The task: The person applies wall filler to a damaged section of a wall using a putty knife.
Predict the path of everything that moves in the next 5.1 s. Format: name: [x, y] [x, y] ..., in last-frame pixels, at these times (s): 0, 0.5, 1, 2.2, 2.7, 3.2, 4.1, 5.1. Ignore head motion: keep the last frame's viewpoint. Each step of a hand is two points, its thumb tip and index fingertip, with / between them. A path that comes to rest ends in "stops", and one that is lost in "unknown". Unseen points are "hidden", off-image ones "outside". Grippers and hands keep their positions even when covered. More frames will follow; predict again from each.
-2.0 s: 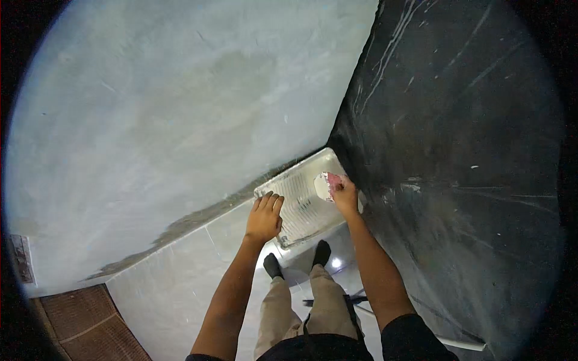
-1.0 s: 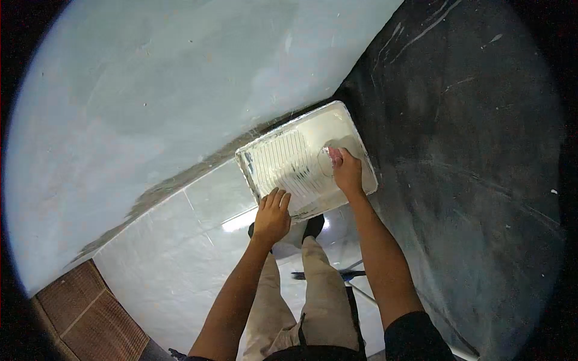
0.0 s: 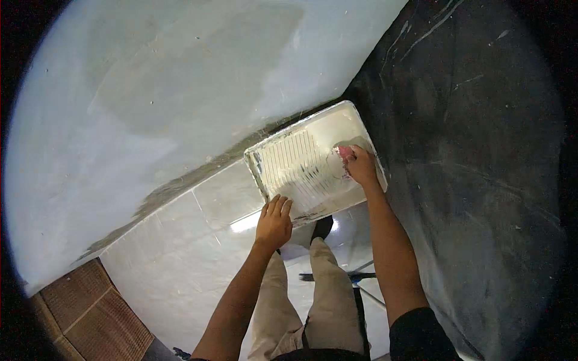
pink plastic putty knife: [341, 161] [323, 173] [337, 172] [290, 192] [264, 137] [259, 160] [328, 131] [382, 107]
left hand: [287, 219]/[289, 202] [280, 221]/[282, 201] [259, 218]/[263, 191] [127, 215]/[74, 199] [136, 195]/[77, 170] [137, 190]/[74, 179] [123, 198]/[44, 178] unknown
right hand: [347, 154]/[349, 149] [334, 168]/[335, 162] [343, 184]/[346, 164] [288, 211]/[306, 203] [240, 158]/[251, 145] [245, 180]/[252, 166] [356, 135]/[379, 110] [386, 113]/[411, 99]

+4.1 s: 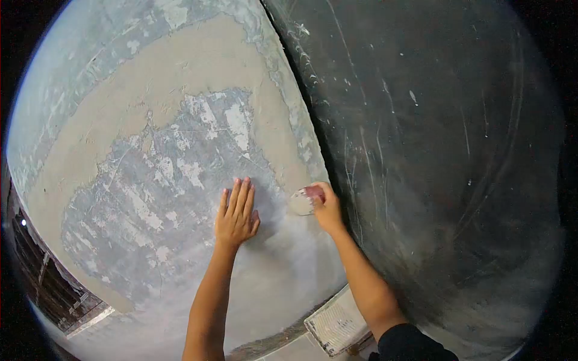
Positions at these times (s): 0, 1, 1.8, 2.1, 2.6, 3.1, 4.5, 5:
pink plastic putty knife: [307, 199] [334, 196] [325, 200] [310, 206] [313, 206] [322, 203] [331, 207] [341, 206]
right hand: [316, 198]/[313, 185] [337, 197]/[340, 185] [332, 198]/[334, 188] [317, 205]/[320, 194] [319, 203]/[322, 195] [329, 202]/[332, 192] [335, 204]/[339, 196] [346, 206]/[349, 197]

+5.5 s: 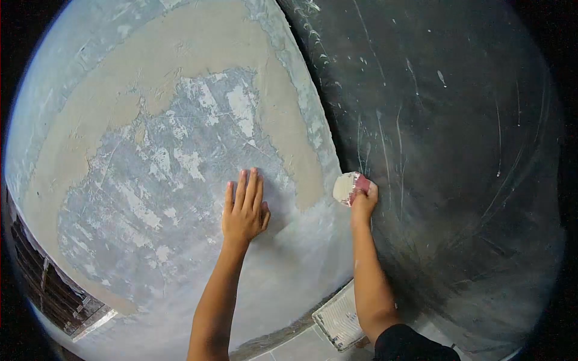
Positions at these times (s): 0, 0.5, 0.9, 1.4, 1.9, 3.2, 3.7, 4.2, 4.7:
pink plastic putty knife: [351, 188] [348, 195] [342, 206] [348, 204] [340, 194] [354, 233] [351, 278] [360, 289] [362, 289]
left hand: [261, 206]/[258, 177] [261, 206]/[258, 177] [261, 206]/[257, 177] [261, 205]/[258, 176] [261, 205]/[258, 177] [295, 252]/[297, 230] [321, 306]/[321, 293] [336, 323]/[333, 313] [347, 324]/[344, 315]
right hand: [355, 187]/[358, 179] [356, 197]/[359, 189] [348, 206]/[352, 196] [353, 203]/[355, 194] [346, 194]/[350, 186] [362, 235]/[362, 228] [355, 274]/[355, 270] [363, 286]/[362, 283] [366, 287]/[365, 283]

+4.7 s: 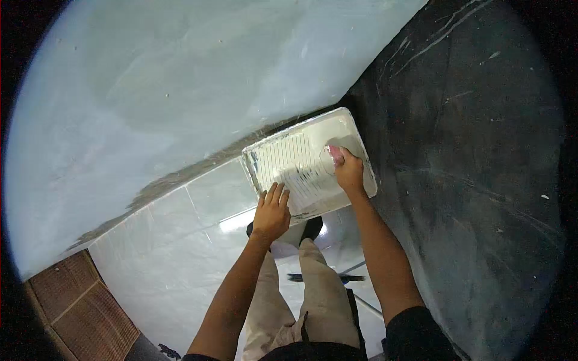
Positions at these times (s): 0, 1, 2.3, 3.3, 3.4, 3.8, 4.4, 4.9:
pink plastic putty knife: [331, 158] [333, 165] [324, 162] [303, 180] [295, 168] [280, 159] [335, 211] [335, 148]
left hand: [285, 210]/[286, 191] [285, 220]/[286, 202] [262, 197]/[266, 177] [198, 190]/[202, 168] [202, 185]/[208, 162] [206, 173]/[205, 147] [224, 177]/[242, 147] [228, 163]/[248, 138]
right hand: [338, 159]/[339, 150] [340, 164]/[341, 154] [326, 173]/[331, 155] [286, 198]/[298, 188] [273, 186]/[286, 177] [260, 173]/[271, 161] [348, 215]/[363, 214] [353, 156]/[368, 137]

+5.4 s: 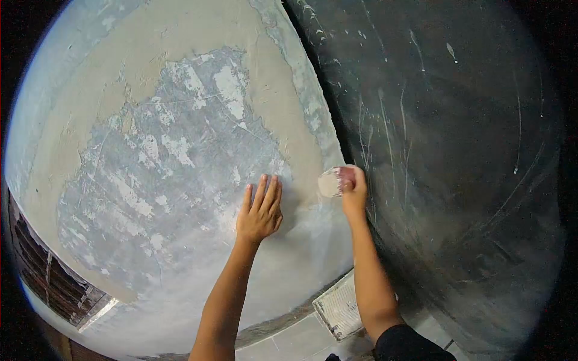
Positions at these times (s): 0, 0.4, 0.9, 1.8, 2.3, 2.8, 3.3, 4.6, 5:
pink plastic putty knife: [337, 181] [345, 183] [332, 187] [329, 186] [341, 184] [348, 191] [334, 192] [346, 196] [352, 195]
right hand: [344, 177]/[346, 166] [352, 183]/[352, 170] [341, 186]/[341, 173] [338, 185]/[338, 172] [350, 186]/[352, 172] [353, 190]/[356, 182] [342, 194]/[345, 182] [352, 195]/[356, 186] [357, 194]/[359, 187]

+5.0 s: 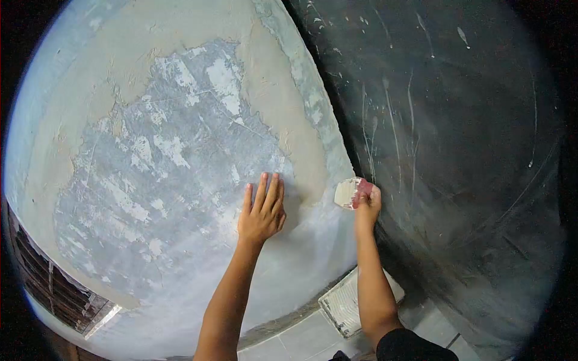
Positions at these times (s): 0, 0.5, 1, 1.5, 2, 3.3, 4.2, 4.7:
pink plastic putty knife: [354, 193] [344, 191] [335, 184] [321, 194] [331, 193] [343, 184] [347, 197] [359, 193]
right hand: [359, 192]/[362, 184] [351, 190]/[354, 182] [344, 181]/[347, 173] [331, 192]/[332, 182] [339, 193]/[342, 182] [349, 183]/[353, 173] [351, 195]/[355, 187] [363, 193]/[366, 183]

